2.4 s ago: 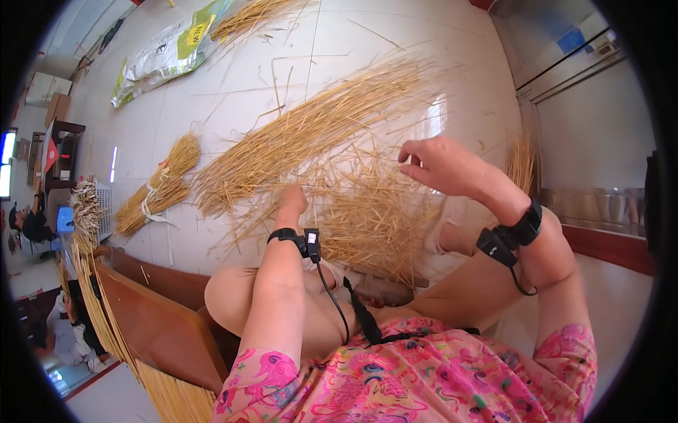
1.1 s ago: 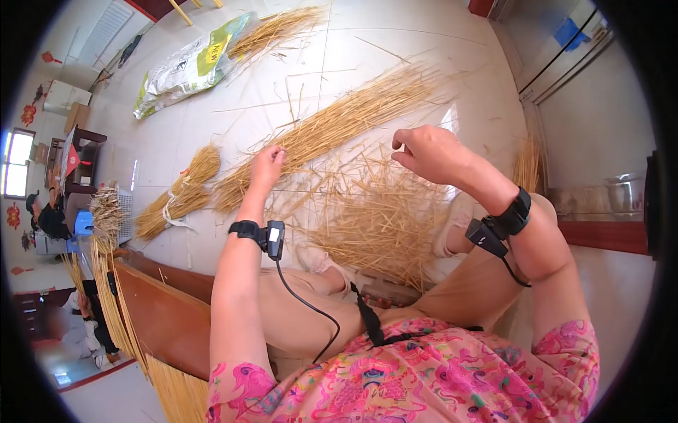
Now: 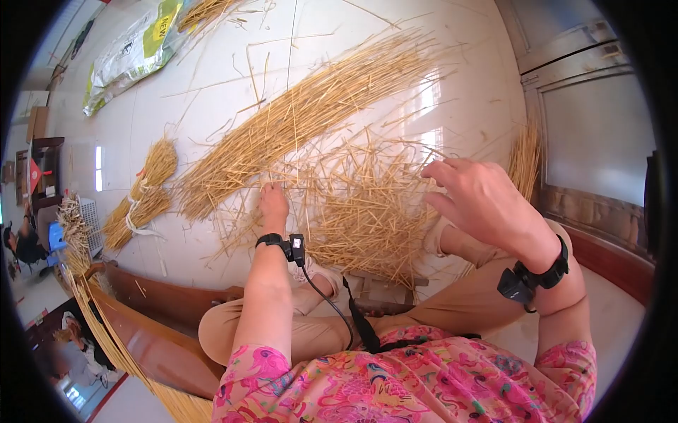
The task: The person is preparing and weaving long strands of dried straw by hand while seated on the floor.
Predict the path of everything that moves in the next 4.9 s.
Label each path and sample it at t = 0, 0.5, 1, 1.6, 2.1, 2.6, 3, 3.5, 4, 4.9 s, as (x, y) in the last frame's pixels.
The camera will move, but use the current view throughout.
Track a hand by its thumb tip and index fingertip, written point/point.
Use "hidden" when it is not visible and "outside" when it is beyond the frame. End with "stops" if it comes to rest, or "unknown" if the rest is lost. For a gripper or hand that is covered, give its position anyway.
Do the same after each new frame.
long straw stalk: hidden hidden (317, 214) (371, 195) (421, 157) (498, 105) (433, 148) (487, 109) (500, 109) (495, 109)
small bunch of straw stalks: (284, 174) (289, 170) (286, 185) (310, 173) (320, 163) (296, 141) (327, 166) (322, 164) (327, 176) (311, 149)
left hand: (280, 197)/(279, 189) (287, 204)/(284, 200) (286, 222)/(286, 217) (308, 203)/(314, 199) (349, 179)/(359, 175) (319, 162)/(326, 163) (375, 190)/(372, 183) (345, 187)/(348, 187) (365, 206)/(368, 201) (336, 174)/(344, 180)
right hand: (439, 197)/(439, 179) (441, 194)/(452, 182) (437, 207)/(450, 190) (412, 212)/(411, 187) (425, 156)/(420, 162) (526, 92)/(501, 103) (429, 161)/(407, 163) (498, 100)/(477, 112) (517, 89)/(497, 99) (517, 94)/(496, 104)

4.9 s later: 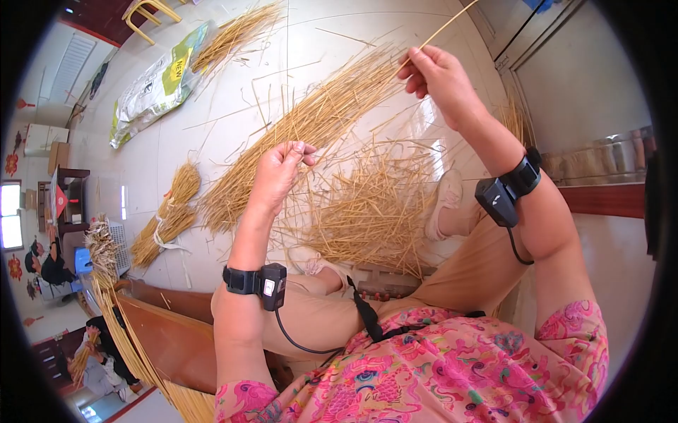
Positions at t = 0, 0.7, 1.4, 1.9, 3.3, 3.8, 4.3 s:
long straw stalk: (403, 68) (567, 66) hidden hidden hidden hidden hidden
small bunch of straw stalks: (284, 129) (281, 122) (292, 127) (329, 154) (344, 150) (354, 127) (391, 84)
left hand: (302, 143)/(313, 150) (286, 142)/(286, 124) (303, 135)/(306, 120) (327, 157)/(345, 157) (326, 144)/(332, 145) (316, 148)/(314, 150) (318, 155)/(323, 148)
right hand: (412, 49)/(402, 64) (570, 54)/(567, 61) (538, 222)/(541, 224) (354, 130)/(352, 126) (347, 138)/(351, 149) (367, 95)/(363, 107) (413, 43)/(404, 58)

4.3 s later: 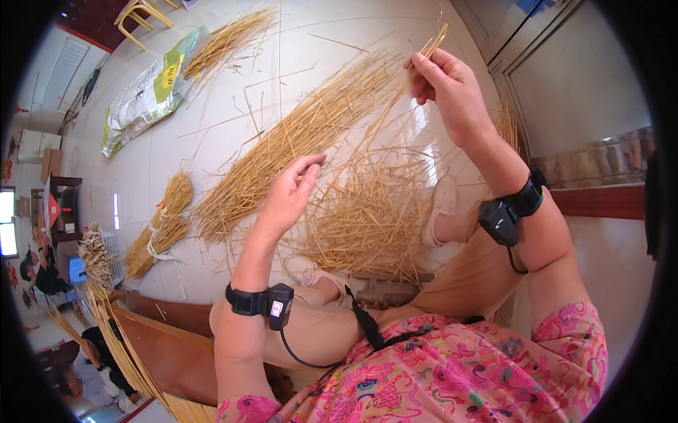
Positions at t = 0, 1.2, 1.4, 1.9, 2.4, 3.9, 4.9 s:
small bunch of straw stalks: (394, 97) (370, 126) (383, 105) (385, 102) (377, 109) (400, 91) (375, 114)
left hand: (318, 169)/(322, 161) (312, 157)/(313, 160) (312, 169)/(309, 172) (337, 168)/(342, 154) (336, 164)/(345, 164) (291, 180)/(283, 146) (336, 166)/(341, 168)
right hand: (417, 55)/(407, 70) (369, 114)/(367, 125) (385, 90)/(380, 98) (382, 90)/(377, 101) (365, 112)/(362, 122) (399, 78)/(390, 84) (367, 113)/(365, 122)

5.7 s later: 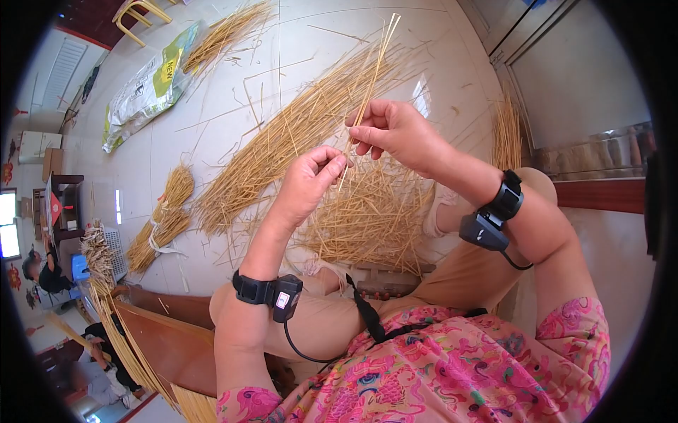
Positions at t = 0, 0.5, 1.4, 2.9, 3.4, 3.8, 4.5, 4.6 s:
small bunch of straw stalks: (367, 102) (366, 102) (342, 112) (357, 122) (372, 96) (439, 36) (405, 199) (384, 155)
left hand: (344, 159)/(350, 165) (344, 159)/(347, 163) (341, 165)/(340, 166) (343, 162)/(345, 178) (320, 158)/(321, 165) (292, 190)/(284, 197) (340, 162)/(353, 166) (341, 160)/(357, 166)
right hand: (353, 129)/(353, 128) (354, 132)/(359, 132) (364, 111)/(366, 115) (353, 138)/(354, 141) (416, 59)/(417, 60) (471, 26)/(466, 19) (402, 153)/(402, 152) (390, 151)/(390, 150)

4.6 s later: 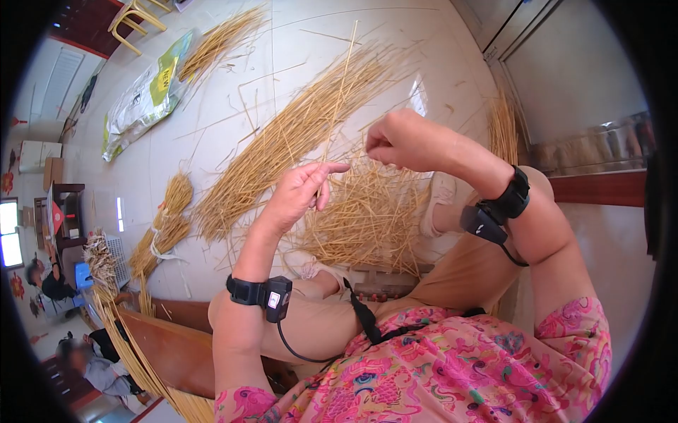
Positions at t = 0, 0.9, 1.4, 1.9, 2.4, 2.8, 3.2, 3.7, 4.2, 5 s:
small bunch of straw stalks: (371, 159) (404, 86) (552, 90) (540, 189) hidden hidden hidden hidden hidden hidden
left hand: (328, 165)/(345, 170) (327, 200)/(322, 203) (323, 209)/(318, 191) (329, 213)/(325, 196) (318, 223)/(313, 218) (306, 214)/(304, 211) (291, 185)/(287, 184) (293, 169)/(282, 160) (280, 178)/(275, 169) (257, 217)/(253, 214)
right hand: (376, 154)/(377, 153) (414, 34)/(408, 44) (563, 49)/(558, 46) (535, 228)/(541, 202) (536, 200)/(535, 194) (378, 121)/(375, 119) (365, 115)/(366, 111) (365, 119)/(365, 110) (364, 121)/(363, 113) (354, 126)/(353, 117)

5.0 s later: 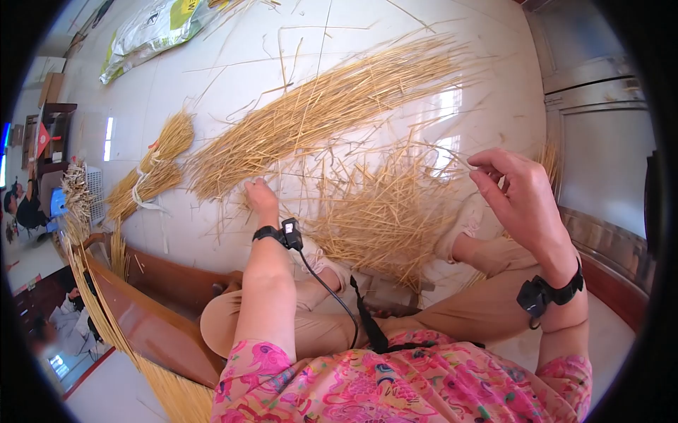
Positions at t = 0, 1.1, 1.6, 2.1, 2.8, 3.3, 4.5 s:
long straw stalk: (278, 165) (506, 148) (497, 149) (478, 169) (497, 161) (542, 128) (494, 151)
left hand: (265, 188)/(262, 183) (403, 207)/(410, 191) (420, 204)/(422, 192) (419, 192)/(420, 181) (408, 185)/(405, 191) (377, 212)/(372, 215) (412, 199)/(415, 196)
right hand: (480, 175)/(481, 162) (503, 145)/(488, 158) (498, 156)/(480, 162) (457, 188)/(453, 190) (482, 159)/(474, 170) (559, 113)/(543, 121) (474, 168)/(464, 175)

